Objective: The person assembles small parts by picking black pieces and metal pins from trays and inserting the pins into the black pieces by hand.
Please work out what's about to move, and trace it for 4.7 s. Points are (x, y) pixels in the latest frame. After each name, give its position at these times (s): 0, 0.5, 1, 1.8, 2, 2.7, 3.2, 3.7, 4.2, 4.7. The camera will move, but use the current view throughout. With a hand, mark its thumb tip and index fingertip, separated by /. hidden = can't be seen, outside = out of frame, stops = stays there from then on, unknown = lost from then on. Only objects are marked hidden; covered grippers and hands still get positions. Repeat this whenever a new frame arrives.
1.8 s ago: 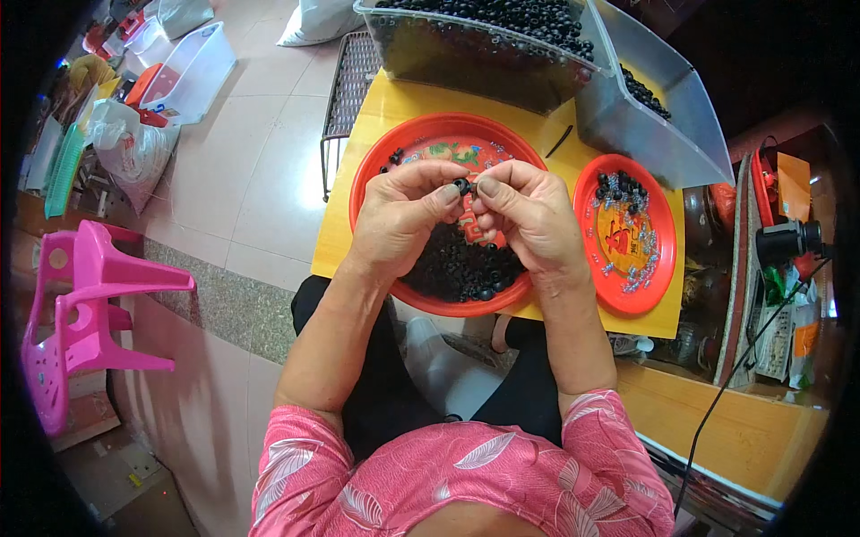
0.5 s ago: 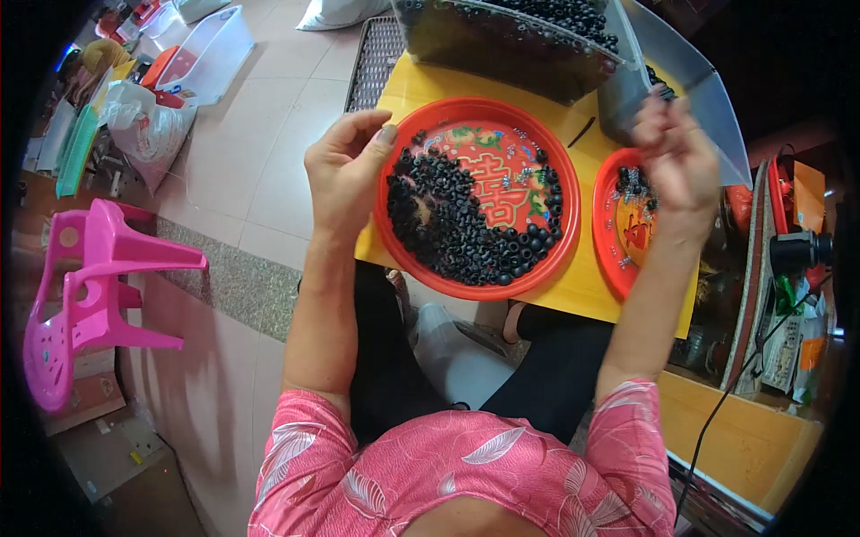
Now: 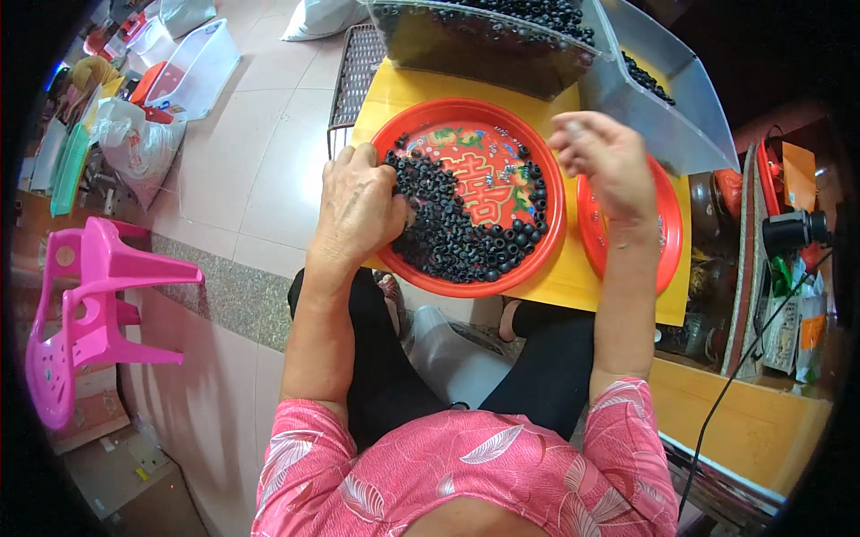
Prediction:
black round plastic shell: hidden hidden hidden hidden (410, 156) (455, 168) (460, 174) stops
small metal spring: hidden hidden (491, 160) (472, 180) (469, 181) hidden hidden hidden hidden hidden
left hand: (393, 197)/(387, 188) (397, 196)/(405, 182) (379, 149)/(388, 133) (388, 175)/(395, 154) (399, 167)/(408, 146) (447, 170)/(458, 154) (453, 174)/(463, 162) (460, 167)/(456, 192) (447, 165)/(463, 164) (455, 177)/(469, 165)
right hand: (571, 129)/(555, 123) (505, 152)/(499, 146) (502, 161)/(501, 156) (480, 188)/(482, 178) (476, 184)/(479, 181) (468, 174)/(465, 175) (470, 182)/(464, 183) (480, 196)/(490, 198) (489, 182)/(481, 176) (476, 178)/(476, 174)

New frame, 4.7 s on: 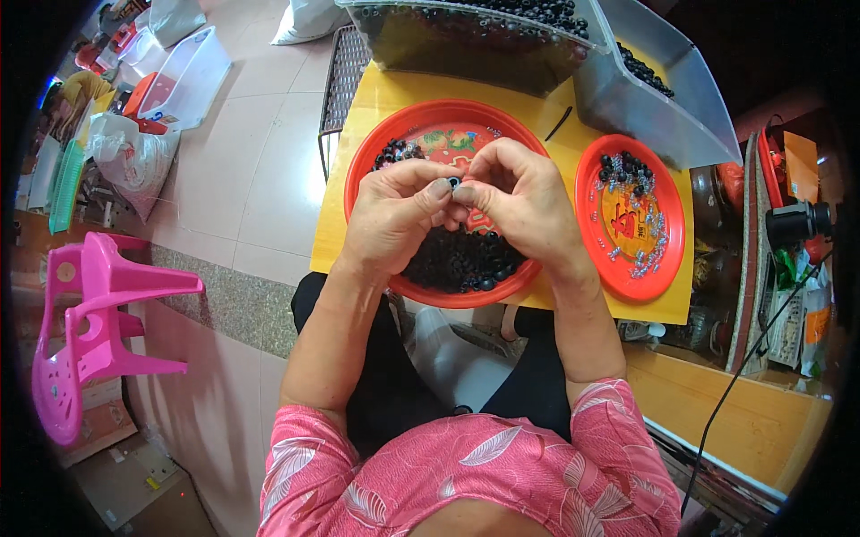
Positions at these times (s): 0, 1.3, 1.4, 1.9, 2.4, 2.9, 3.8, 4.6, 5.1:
left hand: (443, 186)/(458, 172) (446, 185)/(453, 163) (447, 186)/(453, 163) (451, 197)/(456, 176) (457, 200)/(461, 178) (359, 216)/(362, 202) (388, 195)/(387, 186) (442, 148)/(443, 135) (462, 165)/(471, 144)
right hand: (466, 185)/(466, 181) (482, 174)/(476, 169) (480, 175)/(475, 170) (470, 180)/(456, 182) (473, 183)/(460, 193) (588, 101)/(560, 100) (512, 176)/(506, 166) (501, 148)/(493, 144) (505, 158)/(498, 145)

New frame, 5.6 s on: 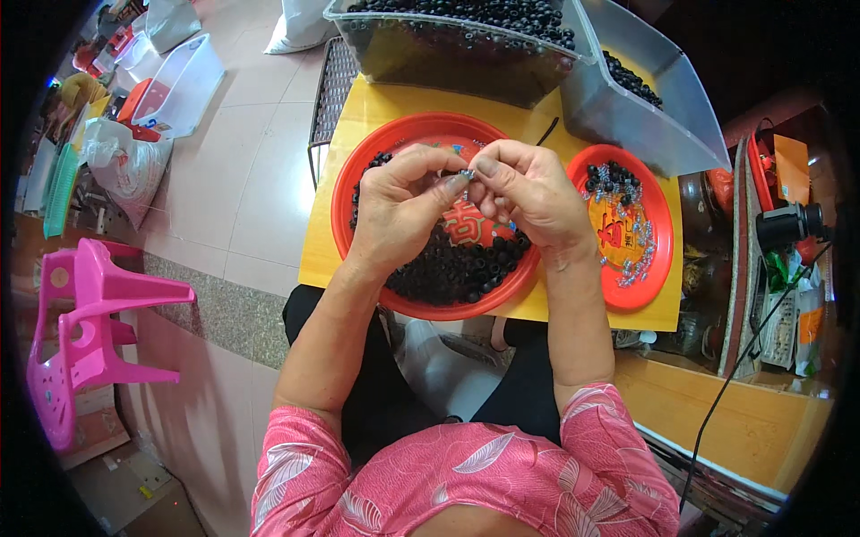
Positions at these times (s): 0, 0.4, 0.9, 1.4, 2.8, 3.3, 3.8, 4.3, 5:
black round plastic shell: hidden hidden hidden hidden hidden hidden (438, 159) (449, 171) (444, 182)
small tangled metal springs: (468, 173) (473, 166) (474, 161) (471, 160) (464, 154) (472, 163) (478, 153) hidden hidden
left hand: (464, 179)/(467, 165) (468, 176)/(473, 169) (468, 170)/(469, 165) (465, 164)/(467, 171) (460, 158)/(466, 156) (463, 170)/(462, 168) (423, 141)/(445, 141) (443, 174)/(454, 153) (438, 182)/(446, 169)
right hand: (482, 167)/(479, 176) (482, 165)/(478, 173) (480, 160)/(478, 180) (479, 158)/(478, 175) (479, 150)/(471, 156) (479, 161)/(476, 163) (483, 158)/(480, 152) (472, 170)/(468, 163) (455, 190)/(463, 186)

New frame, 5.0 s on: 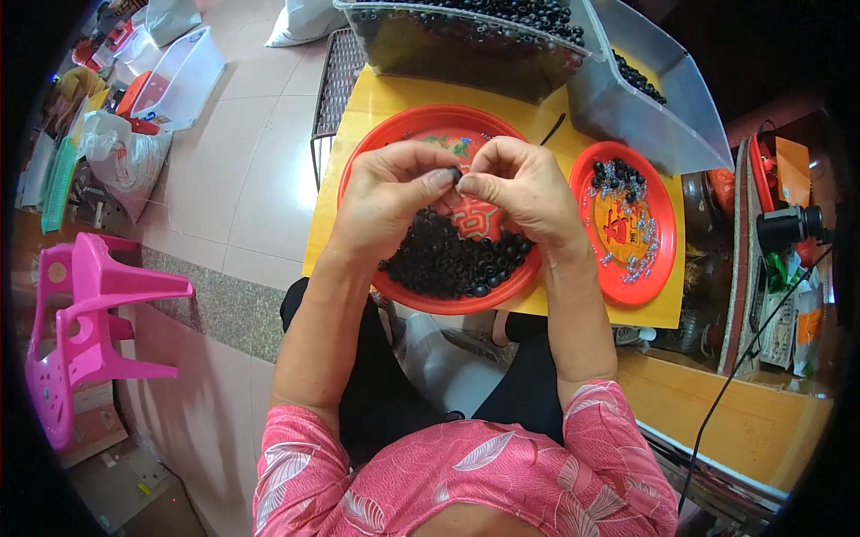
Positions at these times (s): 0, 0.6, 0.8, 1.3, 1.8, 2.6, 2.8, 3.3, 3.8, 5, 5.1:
black round plastic shell: (454, 175) (432, 151) (442, 158) (457, 166) (463, 171) (488, 152) (647, 56) hidden hidden hidden hidden
left hand: (448, 174)/(456, 161) (418, 153)/(430, 132) (430, 163)/(442, 141) (448, 170)/(457, 150) (456, 174)/(465, 156) (442, 156)/(449, 136) (373, 166)/(372, 163) (385, 213)/(390, 204) (391, 206)/(403, 185) (439, 180)/(438, 159) (440, 180)/(439, 158)
right hand: (466, 183)/(474, 179) (462, 186)/(458, 180) (486, 168)/(476, 159) (496, 161)/(491, 158) (485, 165)/(476, 163) (508, 141)/(491, 151) (669, 60)/(628, 51) (511, 160)/(502, 153) (459, 185)/(457, 180) (461, 179)/(460, 169) (459, 183)/(456, 167)

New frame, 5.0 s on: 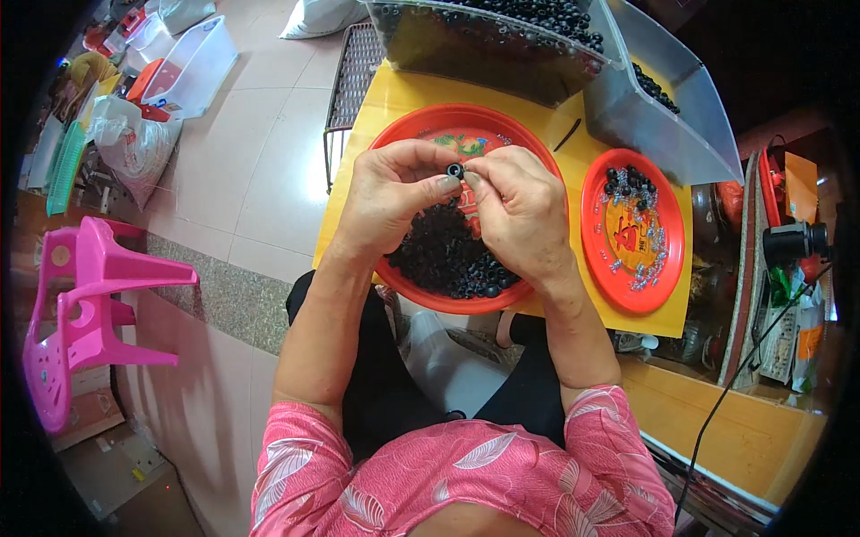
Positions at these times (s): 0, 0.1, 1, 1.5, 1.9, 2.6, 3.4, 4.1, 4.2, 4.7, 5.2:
black round plastic shell: (456, 170) (454, 169) (445, 157) (455, 160) (463, 168) (468, 184) hidden hidden hidden hidden hidden
small black plunger pin: hidden hidden hidden (488, 165) (479, 172) (478, 185) hidden hidden hidden hidden hidden
black round plastic shell: hidden hidden hidden hidden hidden hidden hidden hidden hidden (428, 206) (444, 194)
left hand: (456, 179)/(455, 157) (457, 178)/(456, 157) (439, 164)/(445, 141) (450, 168)/(457, 145) (460, 175)/(465, 152) (470, 194)/(477, 173) (383, 225)/(381, 215) (401, 233)/(409, 220) (404, 231)/(413, 218) (419, 217)/(426, 200) (438, 123)/(448, 124)
right hand: (478, 179)/(477, 168) (476, 182)/(474, 166) (473, 199)/(468, 191) (504, 161)/(496, 155) (494, 168)/(489, 162) (485, 182)/(473, 185) (623, 109)/(592, 100) (492, 174)/(485, 162) (474, 182)/(459, 173) (539, 165)/(528, 159) (515, 192)/(519, 183)

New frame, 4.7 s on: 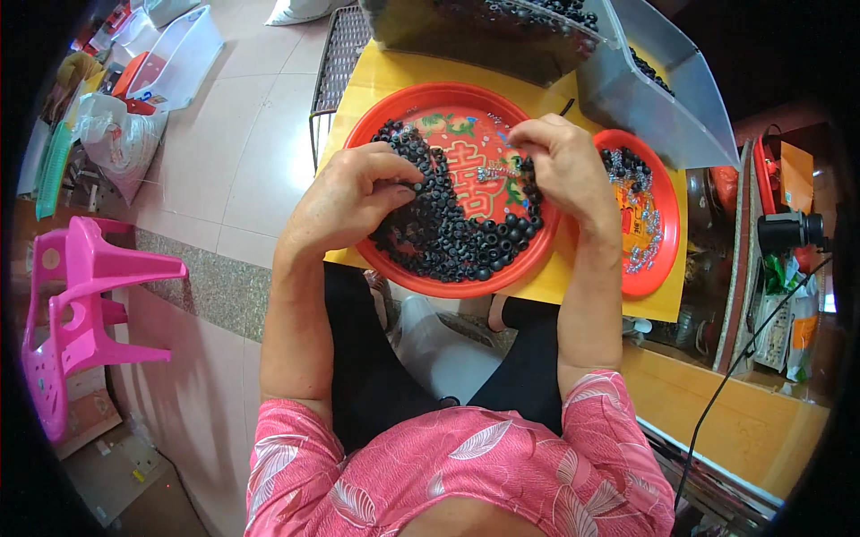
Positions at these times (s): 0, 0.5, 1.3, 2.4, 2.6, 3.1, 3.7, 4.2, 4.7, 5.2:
black round plastic shell: (415, 187) (432, 174) (464, 151) (461, 143) (462, 146) (468, 146) (472, 160) (469, 166) hidden hidden
small black plunger pin: hidden hidden hidden (507, 140) (510, 134) (487, 146) (483, 160) hidden hidden hidden
left hand: (407, 198)/(413, 180) (425, 100)/(435, 101) (448, 138)/(466, 133) (448, 141)/(462, 128) (451, 148)/(461, 128) (459, 147)/(466, 128) (473, 164)/(481, 149) (471, 177)/(479, 160) (384, 169)/(383, 156) (368, 166)/(383, 155)
right hand: (531, 144)/(520, 138) (506, 173)/(510, 164) (489, 161)/(489, 161) (515, 130)/(496, 127) (516, 132)/(502, 125) (502, 144)/(497, 135) (500, 159)/(484, 153) (485, 165)/(469, 169) (640, 75)/(615, 57) (425, 190)/(415, 178)

